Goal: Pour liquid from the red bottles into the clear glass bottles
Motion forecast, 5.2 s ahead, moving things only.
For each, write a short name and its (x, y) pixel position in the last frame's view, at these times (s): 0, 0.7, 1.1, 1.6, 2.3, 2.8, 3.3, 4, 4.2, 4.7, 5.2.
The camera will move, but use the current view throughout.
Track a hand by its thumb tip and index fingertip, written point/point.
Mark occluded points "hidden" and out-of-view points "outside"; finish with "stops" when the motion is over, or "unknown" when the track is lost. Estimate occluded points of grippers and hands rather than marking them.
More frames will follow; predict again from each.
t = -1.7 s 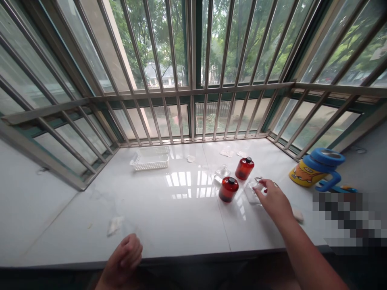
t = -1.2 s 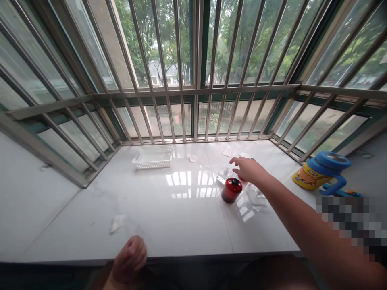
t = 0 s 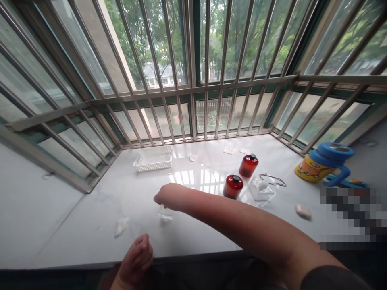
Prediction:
red bottle: (249, 166) (244, 167) (205, 167) (191, 198) (191, 199) (191, 199) (191, 199) (208, 217) stops
clear square glass bottle: (194, 191) (168, 212) stops
clear square glass bottle: (260, 190) (260, 190) (260, 190) (260, 190) (251, 183) (246, 179) stops
black bottle cap: (253, 156) hidden hidden (189, 189) (190, 191) (190, 191) (190, 191) (210, 213) (207, 211) stops
left hand: (142, 245)/(142, 251) (144, 245)/(143, 251) (144, 245)/(144, 251) (145, 244)/(145, 250) (146, 243)/(146, 250) (147, 244)/(147, 251) (147, 243)/(147, 250) (172, 235)/(175, 237) (204, 231)/(204, 207) (205, 217)/(207, 206) (206, 217)/(207, 210)

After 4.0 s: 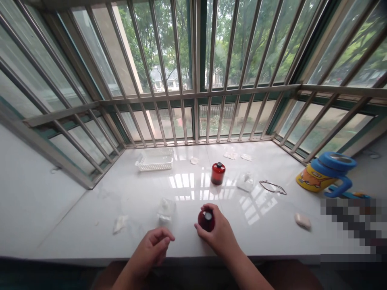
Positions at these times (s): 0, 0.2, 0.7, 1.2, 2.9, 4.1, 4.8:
red bottle: (206, 220) (204, 218) (204, 219) (203, 220) (198, 218) (199, 220) (203, 225)
black bottle cap: (208, 216) (205, 214) (202, 214) (203, 214) hidden (201, 214) (249, 210)
thin-framed eyeglasses: (273, 187) (273, 187) (273, 187) (277, 187) (287, 190) stops
left hand: (169, 235)/(172, 237) (201, 233)/(202, 209) (203, 219)/(206, 208) (204, 219)/(205, 212) (200, 224)/(195, 206) (204, 227)/(197, 208) (169, 216)/(159, 210)
right hand: (200, 226)/(204, 208) (196, 222)/(209, 198) (228, 213)/(226, 198) (281, 186)/(285, 191) unknown

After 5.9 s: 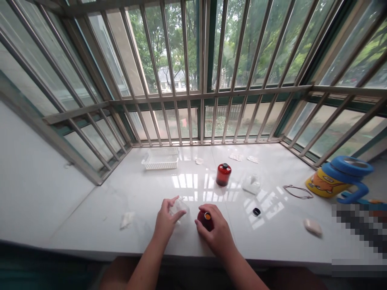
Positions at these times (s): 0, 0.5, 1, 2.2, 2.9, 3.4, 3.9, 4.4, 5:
clear square glass bottle: (180, 210) (180, 211) (180, 211) (179, 214) (179, 214) (180, 215) (171, 216) (194, 245) (232, 249)
small white bottle stopper: (178, 202) (177, 203) (178, 202) (160, 213) (136, 220) stops
left hand: (183, 209)/(176, 203) (185, 209)/(177, 200) (184, 208)/(180, 202) (159, 213)/(161, 203) (132, 223)/(135, 208) (185, 222)/(173, 199) (176, 224)/(166, 201) (194, 271)/(190, 219) (209, 239)/(199, 201)
right hand: (200, 221)/(200, 209) (200, 220)/(200, 209) (200, 220)/(200, 209) (200, 220)/(200, 210) (200, 220)/(200, 211) (200, 220)/(200, 209) (191, 226)/(204, 200) (199, 265)/(205, 223) (225, 264)/(235, 233)

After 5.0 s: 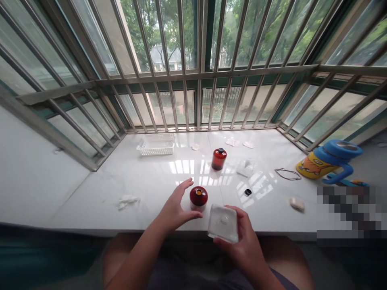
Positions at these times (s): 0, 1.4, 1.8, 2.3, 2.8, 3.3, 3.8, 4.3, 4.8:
red bottle: (198, 198) (199, 212) stops
clear square glass bottle: (223, 223) (223, 209) (222, 208) (221, 206) (221, 205) stops
left hand: (202, 216)/(194, 183) (207, 228)/(204, 196) (208, 229)/(203, 198) stops
right hand: (216, 236)/(226, 210) (224, 215)/(225, 199) (228, 215)/(223, 198) (231, 213)/(221, 197) (231, 212)/(220, 197) (229, 210)/(219, 197) (231, 211)/(219, 197) stops

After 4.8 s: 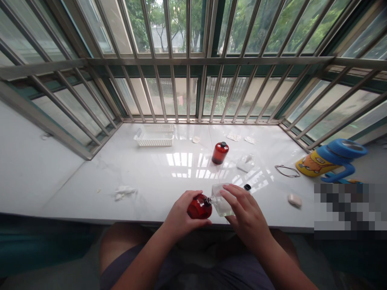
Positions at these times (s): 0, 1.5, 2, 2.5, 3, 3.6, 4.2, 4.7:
right hand: (234, 207)/(220, 193) (231, 204)/(220, 193) (232, 203)/(219, 192) (231, 202)/(220, 192) (232, 201)/(220, 191) stops

